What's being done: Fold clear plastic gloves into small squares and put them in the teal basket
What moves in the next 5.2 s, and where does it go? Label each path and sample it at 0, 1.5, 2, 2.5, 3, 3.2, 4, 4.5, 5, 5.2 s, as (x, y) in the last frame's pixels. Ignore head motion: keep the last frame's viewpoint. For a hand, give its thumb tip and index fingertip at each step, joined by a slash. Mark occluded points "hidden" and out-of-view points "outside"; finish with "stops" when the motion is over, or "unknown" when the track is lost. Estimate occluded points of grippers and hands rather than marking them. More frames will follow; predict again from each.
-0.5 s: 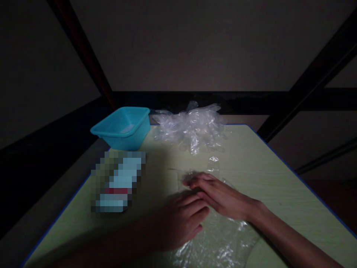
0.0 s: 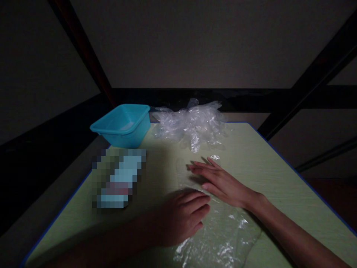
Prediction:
clear plastic glove: (212, 216) (210, 217) (212, 216) (213, 216) (213, 216) (212, 214) (206, 202) stops
left hand: (205, 225)/(211, 211) (204, 225)/(211, 212) (204, 225)/(213, 212) (205, 225)/(213, 212) (204, 225)/(212, 212) (201, 222)/(210, 211) (202, 242)/(217, 210) (201, 244)/(216, 212) (202, 241)/(217, 212) (203, 242)/(216, 211)
right hand: (199, 189)/(188, 176) (193, 176)/(188, 165) (197, 171)/(199, 169) (208, 156)/(211, 150) (198, 178)/(194, 181) (210, 162)/(203, 159) (209, 180)/(205, 164) (213, 174)/(210, 158) (216, 169)/(216, 153) (212, 176)/(208, 159)

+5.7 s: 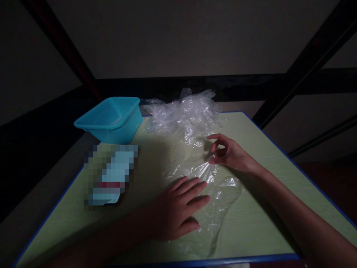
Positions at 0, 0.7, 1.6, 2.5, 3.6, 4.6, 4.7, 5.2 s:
clear plastic glove: (201, 191) (201, 191) (200, 192) (200, 197) (201, 199) (198, 198) (198, 198) (196, 194)
left hand: (198, 229)/(211, 201) (198, 230)/(211, 201) (197, 231)/(211, 201) (199, 247)/(214, 220) (197, 223)/(198, 190) (192, 205)/(195, 180) (192, 208)/(196, 182) (190, 204)/(195, 178)
right hand: (208, 161)/(207, 141) (217, 145)/(220, 135) (207, 154)/(207, 150) (211, 147)/(215, 148) (213, 152)/(213, 150) (210, 153)/(206, 154) (206, 159)/(198, 153) (200, 171)/(191, 155)

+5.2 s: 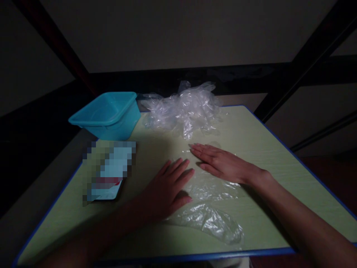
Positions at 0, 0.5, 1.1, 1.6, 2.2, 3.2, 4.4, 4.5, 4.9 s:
clear plastic glove: (195, 190) (192, 186) (190, 187) (189, 190) (193, 179) (197, 186) (195, 180) (193, 179) (192, 179)
left hand: (189, 199)/(194, 174) (186, 191)/(189, 166) (177, 201)/(180, 169) (178, 202)/(184, 180) (190, 220)/(191, 181) (184, 216)/(196, 209) (177, 218)/(189, 195) (175, 216)/(187, 191) (165, 209)/(179, 183)
right hand: (198, 166)/(189, 151) (197, 168)/(190, 149) (197, 169)/(190, 150) (194, 174)/(182, 155) (193, 215)/(184, 181) (235, 245)/(217, 232) (206, 177)/(206, 181) (205, 175)/(205, 180) (208, 176)/(203, 178)

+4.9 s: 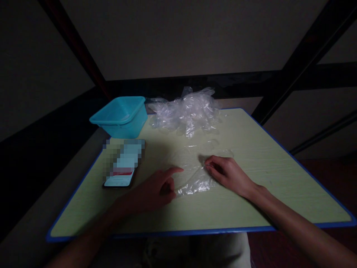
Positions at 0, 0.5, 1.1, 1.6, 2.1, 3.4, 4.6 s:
clear plastic glove: (195, 170) (192, 170) (194, 169) (195, 169) (196, 169) (207, 179) (201, 176)
left hand: (172, 194)/(183, 173) (164, 191)/(172, 175) (187, 227)/(196, 191) (192, 242)/(197, 193) (190, 244)/(197, 194) (202, 194)/(203, 164) (193, 168)/(196, 155)
right hand: (209, 167)/(205, 170) (207, 167)/(204, 169) (204, 223)/(191, 187) (208, 238)/(193, 190) (217, 213)/(206, 176) (207, 145)/(210, 142) (210, 154)/(202, 150)

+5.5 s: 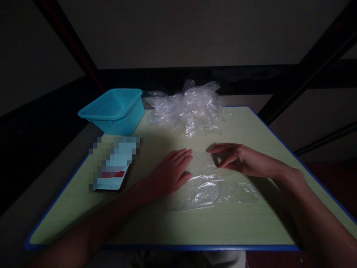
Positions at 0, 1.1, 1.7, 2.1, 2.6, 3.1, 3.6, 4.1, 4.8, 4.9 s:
clear plastic glove: (201, 182) (200, 182) (202, 183) (202, 186) (204, 190) (206, 195) (203, 196) (196, 195) stops
left hand: (192, 174)/(194, 159) (187, 182)/(193, 175) (191, 197)/(196, 183) (196, 209)/(199, 183) (208, 234)/(204, 191) (210, 245)/(212, 197) (191, 181)/(196, 158) (183, 167)/(186, 153) (178, 161)/(180, 162) (178, 161)/(179, 163)
right hand: (220, 165)/(217, 174) (238, 149)/(225, 153) (235, 149)/(225, 153) (234, 150)/(223, 154) (232, 149)/(221, 154) (221, 153)/(206, 149) (227, 150)/(214, 151) (226, 150)/(214, 151) (225, 150)/(211, 150) (223, 151)/(211, 150)

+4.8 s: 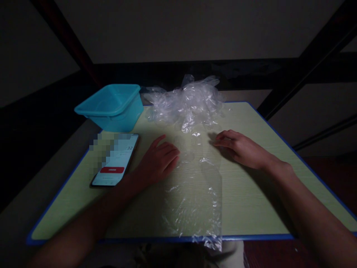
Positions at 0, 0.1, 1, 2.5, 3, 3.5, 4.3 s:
left hand: (177, 156)/(179, 158) (177, 156)/(178, 159) (176, 158)/(177, 163) (181, 196)/(189, 178) (177, 193)/(190, 182) (170, 190)/(181, 178) (171, 188)/(178, 178)
right hand: (224, 145)/(210, 146) (222, 146)/(211, 146) (222, 266)/(192, 205) (222, 239)/(199, 200) (224, 204)/(207, 186) (228, 201)/(207, 189) (228, 202)/(210, 187)

